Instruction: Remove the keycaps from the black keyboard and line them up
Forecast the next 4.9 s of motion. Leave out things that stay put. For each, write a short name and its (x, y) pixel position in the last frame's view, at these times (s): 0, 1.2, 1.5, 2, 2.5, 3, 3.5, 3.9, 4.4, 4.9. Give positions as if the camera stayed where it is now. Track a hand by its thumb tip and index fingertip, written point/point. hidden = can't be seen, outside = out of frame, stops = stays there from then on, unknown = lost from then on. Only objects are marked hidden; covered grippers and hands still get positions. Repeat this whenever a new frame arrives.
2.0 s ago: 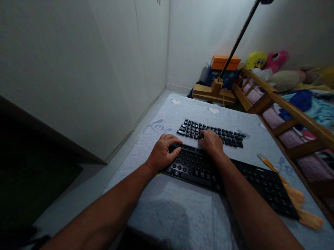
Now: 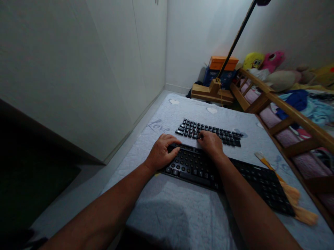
right hand: (200, 139)/(199, 137) (200, 172)/(199, 174) (200, 174)/(199, 178) (202, 172)/(200, 177) (201, 172)/(197, 177) (202, 170)/(198, 176) (204, 171)/(202, 176) (203, 170)/(202, 176) (200, 175)/(198, 172) (199, 174)/(197, 171)

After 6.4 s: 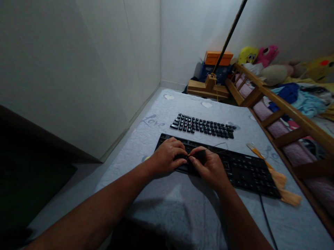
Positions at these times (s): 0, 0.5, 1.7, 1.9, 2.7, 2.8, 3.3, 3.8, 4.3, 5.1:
black keycap puller with wire loops: (202, 156) (208, 157) hidden hidden hidden hidden (218, 137) (216, 161) (211, 165) (210, 167)
black keycap: (188, 159) (193, 159) (199, 136) (200, 131) (197, 132) stops
left hand: (187, 162)/(189, 158) (191, 162)/(192, 157) (176, 140)/(177, 135) (169, 134)/(171, 132) (170, 137)/(173, 135) (170, 137)/(173, 135) (170, 138)/(173, 136) stops
right hand: (192, 158)/(190, 157) (200, 155)/(196, 159) (201, 139)/(200, 136) (201, 133)/(199, 131) (201, 133)/(198, 131) (201, 133)/(198, 131) (216, 124)/(207, 128) (204, 157)/(203, 159) (199, 163)/(200, 166) (201, 161)/(202, 169)

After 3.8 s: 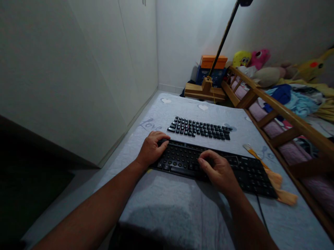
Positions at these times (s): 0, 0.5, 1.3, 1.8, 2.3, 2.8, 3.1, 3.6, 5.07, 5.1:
black keycap puller with wire loops: (211, 162) (207, 167) (206, 169) (206, 168) (206, 168) (205, 167) (204, 164) (202, 156) (201, 161) (201, 161)
left hand: (167, 142)/(170, 140) (167, 142)/(170, 140) (167, 142)/(170, 141) (167, 142)/(170, 141) (167, 142)/(170, 142) (167, 143)/(170, 141) (168, 142)/(171, 141) (169, 144)/(172, 143) (184, 165)/(185, 161) (184, 165)/(186, 161)
right hand: (200, 159)/(199, 162) (195, 165)/(196, 168) (197, 163)/(198, 171) (196, 164)/(197, 171) (196, 170)/(195, 168) (195, 168)/(194, 168) (194, 165)/(194, 165) (193, 163)/(192, 164) (190, 162)/(189, 163) (191, 162)/(190, 164)

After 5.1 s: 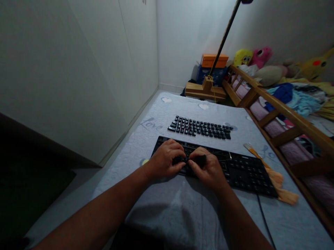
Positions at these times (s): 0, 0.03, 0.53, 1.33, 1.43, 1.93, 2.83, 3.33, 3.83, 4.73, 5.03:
black keycap puller with wire loops: (201, 160) (202, 160) (203, 158) (205, 160) (206, 162) (201, 162) hidden hidden hidden (223, 159) (216, 168)
black keycap: hidden hidden (188, 160) (190, 159) (190, 159) (187, 157) (201, 134) stops
left hand: (185, 164)/(186, 160) (185, 164)/(186, 160) (188, 164)/(187, 158) (186, 158)/(184, 156) (186, 158)/(185, 155) (186, 160)/(187, 156) (172, 143)/(174, 140) (172, 144)/(175, 142) (172, 145)/(175, 144) (172, 144)/(174, 144) (181, 147)/(183, 148)
right hand: (191, 161)/(190, 162) (191, 161)/(190, 163) (194, 158)/(190, 160) (197, 158)/(192, 159) (199, 160)/(194, 162) (190, 161)/(185, 155) (201, 136)/(199, 133) (201, 137)/(198, 134) (201, 136)/(198, 134) (212, 156)/(209, 161) (204, 167)/(204, 168)

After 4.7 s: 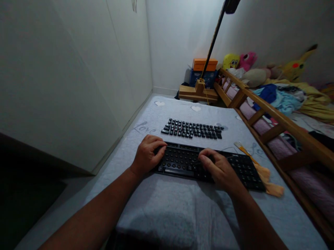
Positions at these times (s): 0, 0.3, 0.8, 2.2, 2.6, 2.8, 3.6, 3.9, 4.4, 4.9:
black keycap puller with wire loops: (213, 158) (207, 167) (204, 171) (204, 168) (204, 164) (203, 162) (204, 156) (204, 158) (207, 160) (209, 162)
left hand: (164, 147)/(166, 146) (173, 149)/(175, 150) (178, 153)/(181, 150) (180, 155)/(184, 152) (180, 157)/(184, 154) (180, 157)/(184, 154) (186, 160)/(189, 157) (189, 164)/(189, 161) (189, 164)/(189, 161) (190, 162)/(190, 158)
right hand: (202, 156)/(200, 161) (196, 167)/(196, 168) (194, 170)/(195, 173) (195, 170)/(193, 168) (194, 167)/(194, 165) (194, 165)/(194, 164) (195, 160)/(196, 158) (195, 160)/(195, 159) (198, 161)/(196, 161) (203, 161)/(197, 162)

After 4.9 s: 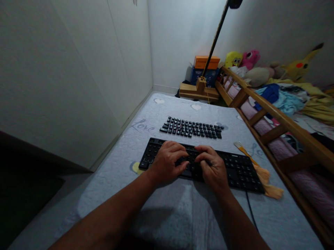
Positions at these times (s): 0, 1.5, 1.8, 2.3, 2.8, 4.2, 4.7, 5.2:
black keycap puller with wire loops: (207, 162) hidden hidden hidden hidden (215, 142) (213, 163) (207, 170)
black keycap: (192, 163) (196, 135) stops
left hand: (188, 162)/(188, 158) (183, 157)/(187, 152) (183, 157)/(187, 152) (183, 157)/(186, 153) (183, 157)/(186, 154) (183, 157)/(186, 155) (184, 159)/(187, 157) (184, 161)/(187, 158)
right hand: (202, 161)/(195, 162) (198, 137)/(196, 136) (197, 139)/(194, 138) (196, 140)/(195, 137) (196, 139)/(194, 138) (214, 130)/(205, 134) (200, 162)/(202, 165) (197, 169)/(200, 173)

